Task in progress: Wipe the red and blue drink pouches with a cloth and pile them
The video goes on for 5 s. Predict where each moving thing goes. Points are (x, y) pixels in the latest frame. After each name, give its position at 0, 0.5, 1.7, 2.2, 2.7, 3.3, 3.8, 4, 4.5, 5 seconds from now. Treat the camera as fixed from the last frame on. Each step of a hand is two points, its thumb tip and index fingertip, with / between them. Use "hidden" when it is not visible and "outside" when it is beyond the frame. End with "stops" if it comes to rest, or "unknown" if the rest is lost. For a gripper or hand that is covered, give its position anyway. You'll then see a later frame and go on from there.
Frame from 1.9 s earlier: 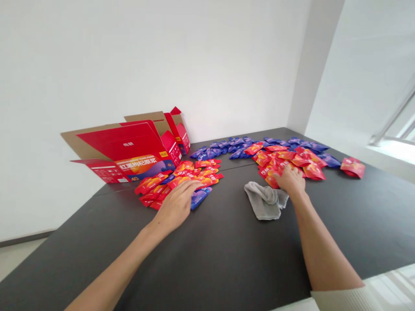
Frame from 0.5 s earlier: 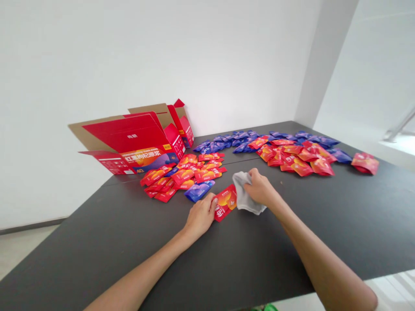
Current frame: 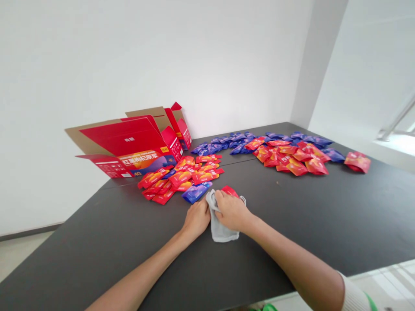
gray cloth: (223, 223) hidden (227, 235) (225, 235) (235, 252) (229, 240) (227, 257) (228, 233) (226, 241) (243, 216)
red drink pouch: (228, 194) (223, 213) (213, 229) (219, 237) (214, 220) (216, 239) (212, 223) (218, 236) (217, 241) (172, 180)
left hand: (213, 202)/(216, 199) (217, 203)/(217, 207) (216, 206)/(216, 208) (218, 209)/(215, 209) (215, 206)/(214, 208) (216, 208)/(214, 210) (215, 207)/(213, 210) (216, 207)/(213, 210) (214, 207)/(212, 209) (153, 180)/(157, 182)

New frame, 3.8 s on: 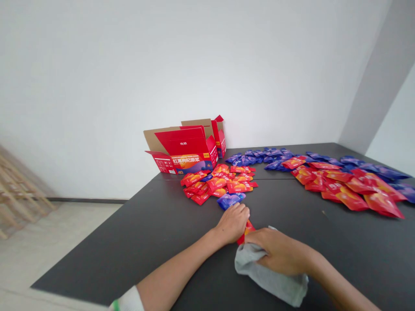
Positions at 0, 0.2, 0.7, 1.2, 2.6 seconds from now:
gray cloth: (271, 275) (271, 250) (267, 257) (282, 236) (277, 235)
red drink pouch: (247, 234) (252, 250) (252, 255) (215, 183) (206, 182)
left hand: (249, 219)/(247, 221) (250, 219)/(246, 221) (248, 218)/(246, 220) (198, 179)/(199, 183) (280, 173)/(275, 163)
right hand: (261, 251)/(254, 248) (263, 239)/(255, 233) (261, 238)/(254, 233) (274, 218)/(270, 212) (275, 222)/(268, 214)

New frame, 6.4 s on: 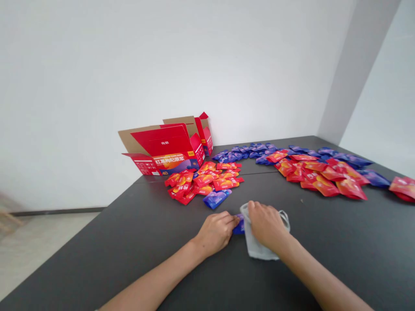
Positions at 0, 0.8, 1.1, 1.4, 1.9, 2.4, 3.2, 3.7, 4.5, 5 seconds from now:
gray cloth: (259, 238) (273, 233) (274, 234) (273, 234) (269, 233) (271, 231) (262, 223) (254, 236) (261, 227) (252, 237)
blue drink pouch: (239, 225) (205, 172) (202, 176) stops
red drink pouch: hidden hidden hidden hidden (287, 166) (278, 164) (243, 216) (234, 237) (239, 226) (240, 220)
left hand: (233, 228)/(238, 227) (196, 185)/(197, 180) (204, 190)/(204, 181) (243, 189)/(244, 171) (293, 179)/(291, 164) (274, 169)/(277, 166) (235, 223)/(237, 224) (230, 237)/(234, 235) stops
right hand: (257, 217)/(251, 215) (271, 214)/(265, 211) (270, 215)/(264, 210) (269, 215)/(262, 210) (266, 213)/(260, 206) (267, 212)/(262, 206) (253, 211)/(251, 205) (245, 221)/(247, 216) (248, 217)/(249, 210) (245, 219)/(244, 212)

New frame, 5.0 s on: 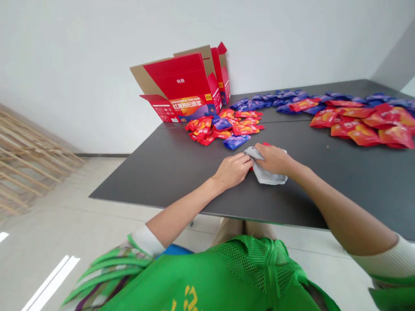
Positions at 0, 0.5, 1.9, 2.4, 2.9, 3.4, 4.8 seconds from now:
gray cloth: (267, 171) (275, 164) (283, 162) (283, 161) (282, 161) (281, 163) (265, 173)
red drink pouch: (258, 155) (257, 158) (257, 150) (203, 118) (216, 135) stops
red drink pouch: (325, 118) (325, 118) (325, 118) (325, 118) (325, 118) (325, 118) (247, 158)
left hand: (250, 166)/(249, 168) (251, 166)/(250, 169) (245, 160)/(244, 162) (199, 129)/(200, 130) (239, 133)/(240, 124) (318, 126)/(319, 112) (255, 163)/(256, 153)
right hand: (262, 157)/(261, 152) (266, 154)/(265, 149) (279, 149)/(279, 147) (281, 148)/(280, 145) (282, 148)/(278, 145) (281, 147)/(277, 143) (260, 158)/(256, 153)

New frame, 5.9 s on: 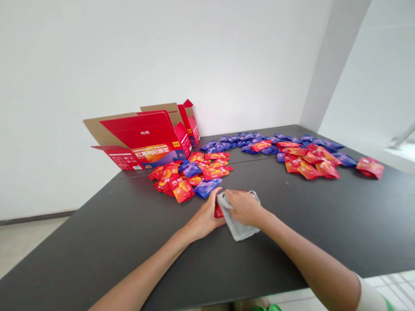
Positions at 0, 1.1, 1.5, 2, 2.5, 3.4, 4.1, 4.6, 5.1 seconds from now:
gray cloth: (239, 222) (254, 205) (253, 208) (253, 209) (261, 208) (276, 201) (249, 206) (238, 225) (252, 209)
red drink pouch: (219, 207) (184, 174) (179, 178) (176, 180) stops
red drink pouch: (293, 164) (293, 164) (293, 164) (293, 164) (295, 160) (251, 173) (230, 207) (241, 200) (231, 210)
left hand: (230, 220)/(224, 188) (182, 177)/(180, 168) (189, 182)/(185, 172) (252, 162)/(249, 149) (299, 171)/(300, 160) (241, 169)/(244, 169) (224, 209)/(223, 199) stops
right hand: (235, 203)/(229, 196) (248, 190)/(248, 186) (248, 193)/(246, 189) (250, 193)/(247, 189) (258, 190)/(255, 189) (276, 182)/(274, 180) (244, 195)/(240, 191) (234, 205)/(230, 198) (246, 198)/(242, 194)

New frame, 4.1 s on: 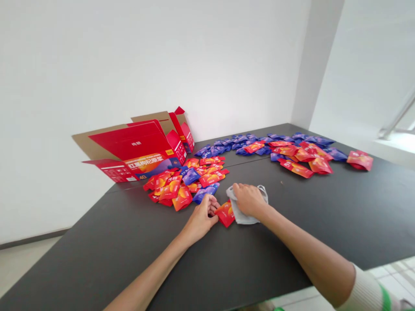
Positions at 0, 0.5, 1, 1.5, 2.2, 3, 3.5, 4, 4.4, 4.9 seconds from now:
gray cloth: (244, 211) (234, 232) (248, 213) (237, 232) (257, 210) (252, 212) (251, 212) (251, 212) (263, 199) (239, 213)
red drink pouch: (226, 213) (236, 205) (227, 216) (219, 224) (182, 184) stops
red drink pouch: (296, 168) (296, 168) (296, 168) (296, 168) (296, 168) (296, 168) (296, 168) (292, 166) (259, 163) (234, 198)
left hand: (220, 216)/(218, 206) (220, 218)/(218, 201) (222, 217)/(219, 203) (219, 217)/(223, 204) (174, 193)/(176, 186) (294, 181)/(295, 164) (288, 172)/(286, 165) (286, 175)/(279, 164) (253, 163)/(250, 165) (229, 203)/(230, 206)
right hand: (239, 200)/(235, 196) (229, 211)/(225, 204) (241, 202)/(237, 199) (232, 211)/(227, 205) (252, 194)/(249, 191) (245, 193)/(241, 190) (245, 195)/(242, 190) (245, 197)/(242, 192) (256, 183)/(258, 179) (236, 198)/(233, 190)

